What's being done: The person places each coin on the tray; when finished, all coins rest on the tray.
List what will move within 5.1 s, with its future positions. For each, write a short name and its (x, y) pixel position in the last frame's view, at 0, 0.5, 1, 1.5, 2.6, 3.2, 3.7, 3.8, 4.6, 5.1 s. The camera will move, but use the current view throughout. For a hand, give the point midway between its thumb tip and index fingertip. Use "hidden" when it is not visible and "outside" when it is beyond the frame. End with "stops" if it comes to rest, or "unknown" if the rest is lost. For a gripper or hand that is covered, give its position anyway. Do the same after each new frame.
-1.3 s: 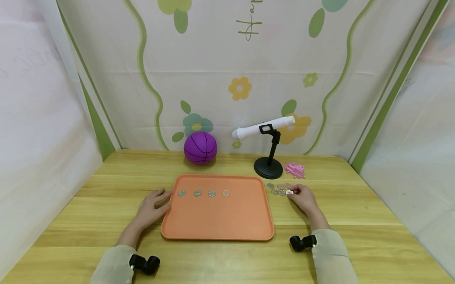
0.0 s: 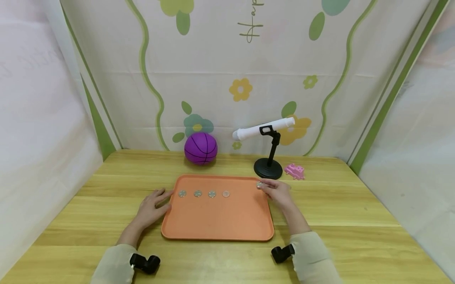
silver coin: (259, 185) (243, 191) (242, 194) stops
right hand: (261, 184) (244, 191) (242, 194) (241, 194) (269, 183) (286, 189) (285, 193) (284, 194) (283, 196) (280, 194)

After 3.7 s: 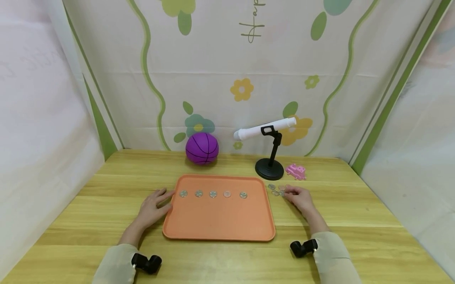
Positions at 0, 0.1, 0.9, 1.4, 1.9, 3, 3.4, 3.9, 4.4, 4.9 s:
silver coin: (283, 193) (283, 194) (283, 194) (283, 194) (265, 187) (190, 202) (182, 208) (179, 211) stops
right hand: (286, 193) (285, 194) (285, 196) (282, 194) (265, 187) (189, 202) (181, 208) (178, 212) (178, 210) (188, 201)

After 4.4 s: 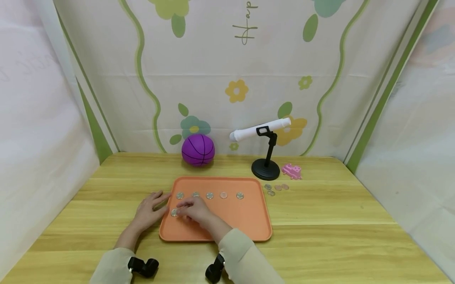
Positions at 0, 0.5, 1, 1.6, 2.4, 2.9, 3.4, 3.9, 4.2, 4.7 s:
right hand: (174, 212) (185, 203) (219, 188) (266, 182) (274, 191) (272, 193) (272, 195) (272, 195) (272, 193) (268, 187)

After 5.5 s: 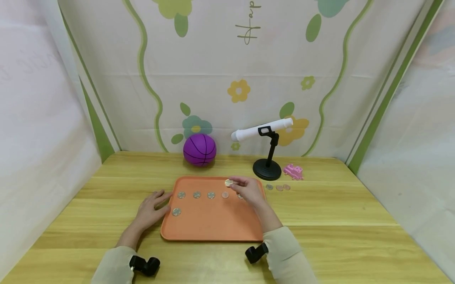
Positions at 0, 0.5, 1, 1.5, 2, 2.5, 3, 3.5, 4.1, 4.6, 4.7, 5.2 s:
pale gold coin: (228, 183) (198, 200) (194, 209) stops
right hand: (229, 183) (199, 201) (192, 208) (191, 211) (200, 201) (230, 187) (270, 181) (289, 182) (289, 185) (288, 187) stops

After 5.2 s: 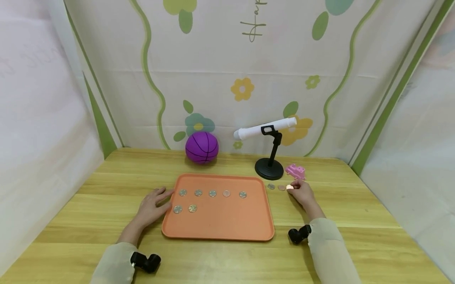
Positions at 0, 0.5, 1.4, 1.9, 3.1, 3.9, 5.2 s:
copper coin: (289, 187) (290, 187) (262, 180) (229, 190) (210, 209) stops
right hand: (291, 189) (290, 188) (261, 179) (229, 190) (208, 208) (212, 203) (281, 183)

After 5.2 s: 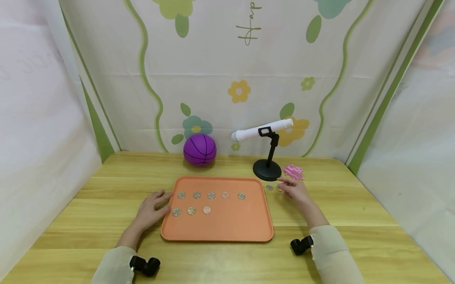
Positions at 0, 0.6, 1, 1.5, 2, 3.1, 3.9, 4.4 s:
copper coin: (279, 189) (279, 189) (279, 189) (279, 189) (281, 190) (269, 186) (230, 202) (224, 208)
right hand: (279, 183) (283, 186) (281, 188) (281, 190) (282, 192) (269, 187) (229, 202) (225, 209)

